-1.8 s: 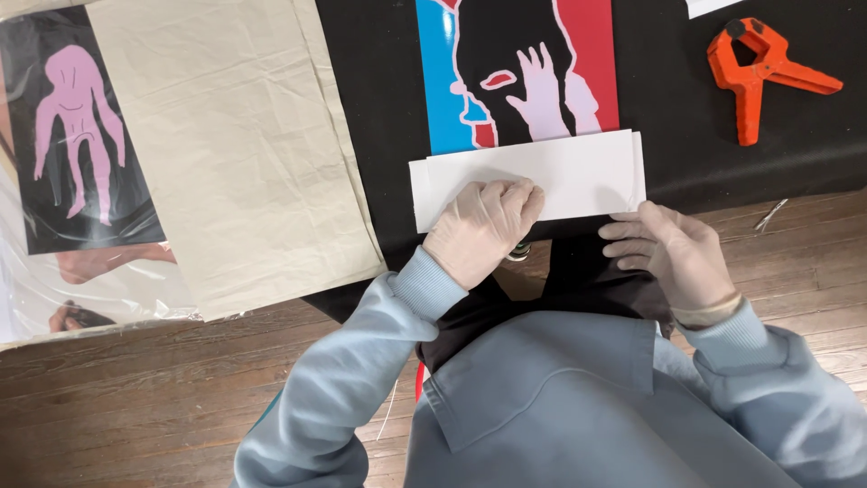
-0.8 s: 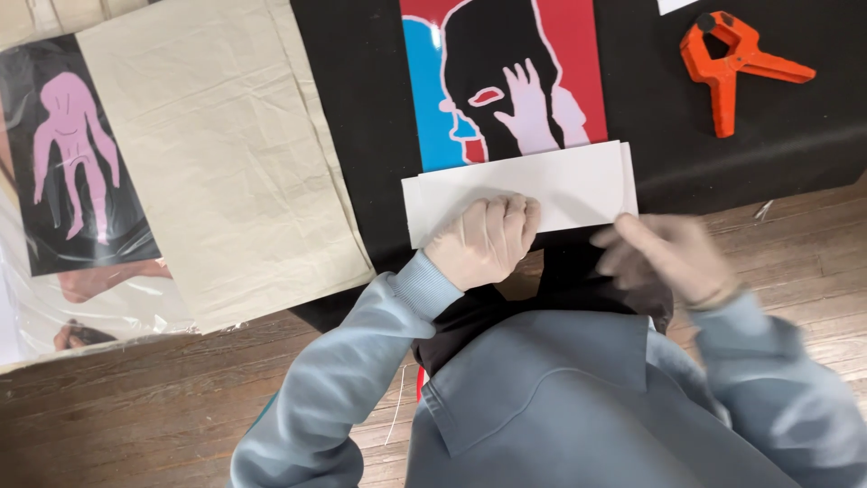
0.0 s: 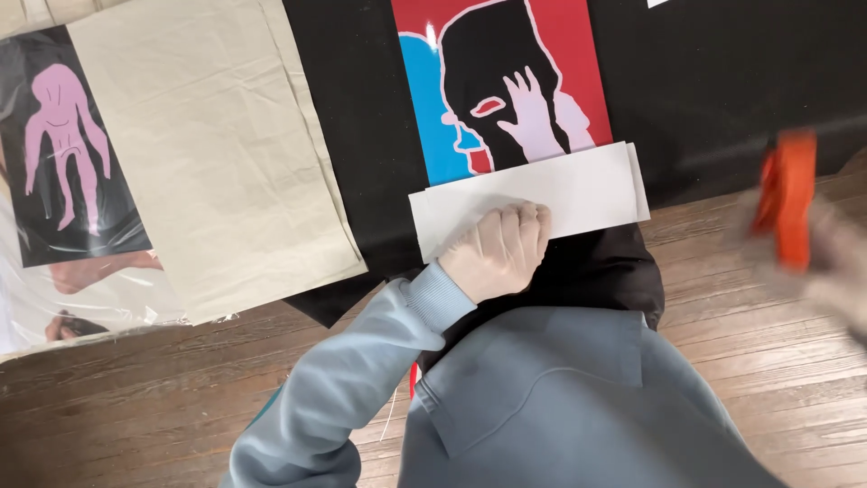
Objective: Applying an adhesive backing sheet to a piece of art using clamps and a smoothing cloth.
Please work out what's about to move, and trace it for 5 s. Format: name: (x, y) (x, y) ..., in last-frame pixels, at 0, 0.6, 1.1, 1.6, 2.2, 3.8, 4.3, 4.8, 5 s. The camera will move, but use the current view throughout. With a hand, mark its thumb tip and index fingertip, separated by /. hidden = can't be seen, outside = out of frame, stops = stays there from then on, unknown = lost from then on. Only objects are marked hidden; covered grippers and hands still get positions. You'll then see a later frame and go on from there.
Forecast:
orange spring clamp: (790, 201) (608, 285) (597, 240) (599, 237) (580, 220) stops
orange spring clamp: hidden hidden hidden hidden hidden hidden outside (443, 295) (461, 277)
folded white paper strips: (530, 198) (525, 196) (521, 196) (523, 198) (522, 201) (531, 226) (521, 205) (511, 192) (511, 194)
right hand: (758, 268)/(773, 201) (610, 348)/(590, 313) (597, 292)/(579, 269) (604, 284)/(579, 262) (621, 199)/(608, 193) (614, 214)/(613, 215) (603, 200)/(599, 196) (586, 187)/(585, 183) (586, 188)/(586, 185)

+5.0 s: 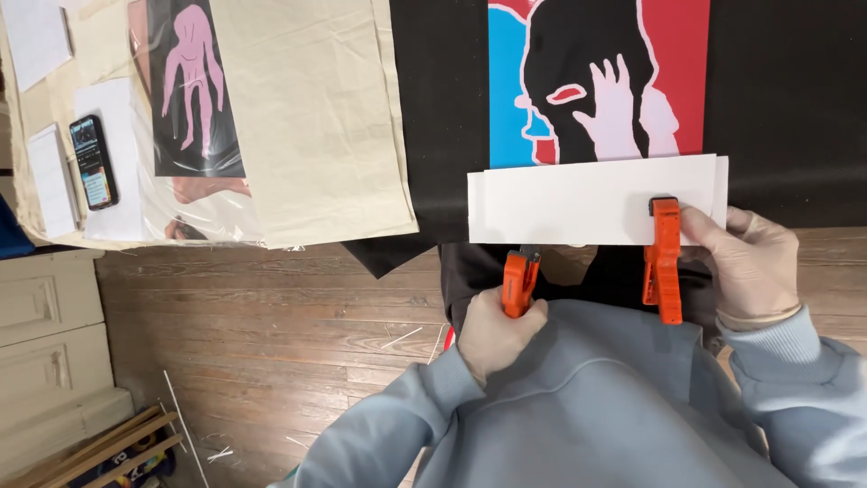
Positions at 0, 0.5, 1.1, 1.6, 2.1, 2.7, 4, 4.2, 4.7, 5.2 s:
orange spring clamp: (519, 282) (514, 276) (528, 228) (531, 242) hidden hidden (529, 212) stops
folded white paper strips: (596, 202) (617, 188) (622, 185) (622, 185) (615, 101) outside outside outside outside outside
left hand: (544, 306)/(528, 319) (541, 295)/(532, 315) (561, 245)/(550, 272) (556, 237)/(555, 251) (587, 198)/(577, 128) (640, 92)/(660, 57) (600, 143)/(607, 126) (607, 149)/(614, 131) (602, 166)/(611, 135) (605, 170)/(613, 149)
right hand: (691, 215)/(692, 209) (691, 208)/(690, 203) (688, 206)/(688, 201) (698, 198)/(691, 192) (680, 185)/(671, 184) (753, 181)/(735, 202) outside outside outside outside

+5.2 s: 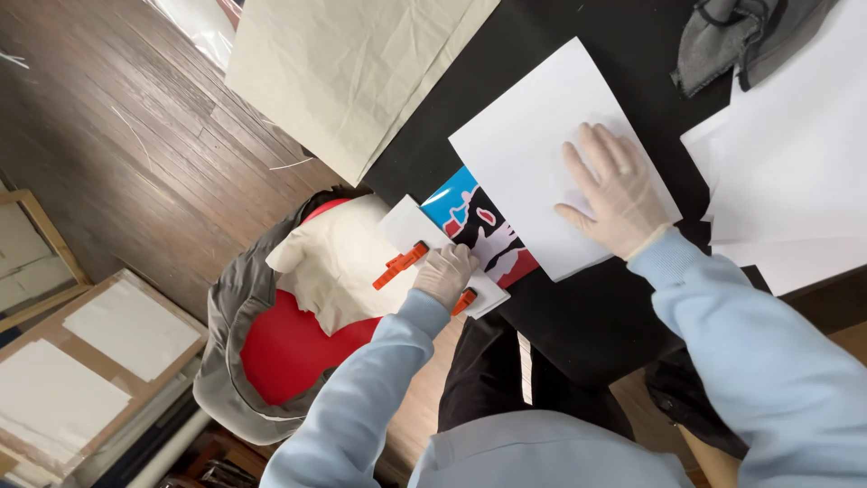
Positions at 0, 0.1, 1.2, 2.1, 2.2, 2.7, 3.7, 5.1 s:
gray cloth: (738, 38) (738, 38) (738, 38) (738, 38) (738, 38) (738, 38) (696, 62) (619, 162)
left hand: (453, 273)/(468, 265) (454, 273)/(467, 265) (457, 275)/(467, 263) (470, 236)/(519, 200) (477, 235)/(522, 200) (478, 245)/(520, 202) (531, 226)/(537, 157) (526, 218)/(531, 167)
right hand: (559, 205)/(570, 143) (548, 213)/(557, 145) (550, 212)/(560, 145) (530, 230)/(538, 172) (529, 229)/(538, 171) (532, 229)/(538, 171) (744, 31)/(767, 29) (574, 183)/(556, 166)

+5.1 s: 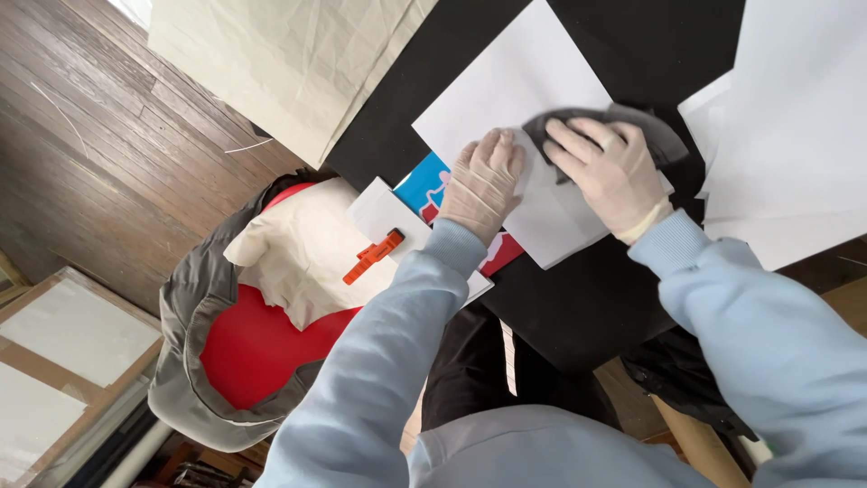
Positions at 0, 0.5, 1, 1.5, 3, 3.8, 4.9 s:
white paper sheet: (539, 130) (539, 130) (539, 130) (539, 130) (539, 130) (539, 130) (570, 130)
gray cloth: (610, 138) (669, 216) (609, 175) (622, 180) (637, 209) (625, 200) (813, 193)
left hand: (515, 200)/(520, 146) (513, 199)/(516, 147) (515, 200)/(516, 146) (517, 194)/(522, 145) (521, 198)/(520, 145) (515, 201)/(518, 146) (434, 292)/(413, 288)
right hand: (568, 161)/(549, 143) (631, 238)/(614, 221) (586, 188)/(562, 169) (590, 197)/(562, 172) (615, 224)/(589, 200) (607, 221)/(583, 192) (592, 199)/(684, 121)

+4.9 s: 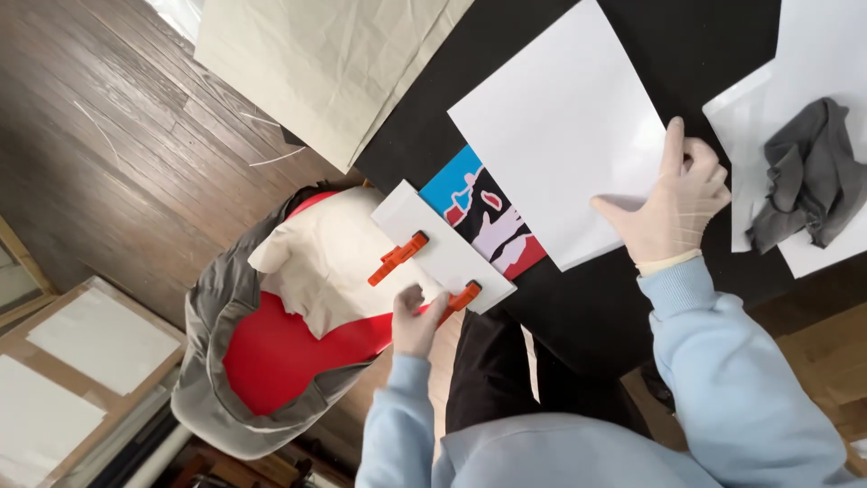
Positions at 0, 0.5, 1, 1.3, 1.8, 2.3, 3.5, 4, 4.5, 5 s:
orange spring clamp: (461, 300) (461, 300) (461, 300) (461, 300) (461, 300) (462, 299) hidden outside stops
orange spring clamp: (398, 258) (398, 258) (398, 258) (398, 258) (398, 258) (398, 258) hidden (399, 248) (382, 262) (531, 16)
red, blue and black art print: (485, 217) (526, 180) (522, 175) (526, 169) (527, 177) (525, 165) (544, 164) stops
folded white paper strips: (443, 247) (449, 247) (460, 250) (443, 252) (401, 268) (419, 170) stops
white paper sheet: (572, 136) (705, 132) outside hidden hidden hidden (842, 52) stops
left hand: (441, 296)/(420, 292) (448, 268)/(439, 262) (448, 267)/(439, 262) (445, 269)/(433, 262) (446, 269)/(431, 258) (466, 323)/(442, 294) unknown

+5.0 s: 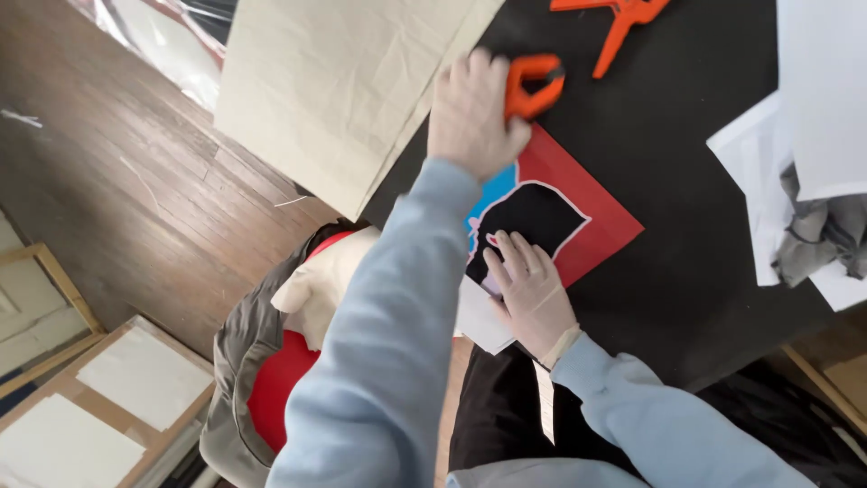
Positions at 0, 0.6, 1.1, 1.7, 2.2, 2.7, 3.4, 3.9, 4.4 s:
orange spring clamp: (528, 87) (558, 54) (558, 54) (558, 54) (558, 54) (558, 54) (558, 54) (558, 54) hidden
red, blue and black art print: (549, 210) (549, 210) (544, 216) (530, 232) (519, 238) (564, 204) (564, 204) (564, 204) (539, 216)
folded white paper strips: (480, 317) (454, 286) (462, 296) (438, 311) (366, 158) outside (748, 78) (730, 98) (730, 98)
left hand: (513, 125)/(496, 69) (433, 293)/(437, 282) (426, 303)/(440, 281) (387, 322)/(398, 301) (317, 138)/(316, 124) outside (737, 1)/(733, 19) (495, 272)/(462, 250) (489, 308)/(470, 288)
right hand: (490, 299)/(489, 249) (490, 303)/(484, 262) (458, 264)/(442, 226) (444, 234)/(457, 235) (477, 255)/(467, 240) (566, 291)/(567, 276) (682, 307)/(673, 297) (640, 306)/(640, 285) (503, 333)/(493, 299)

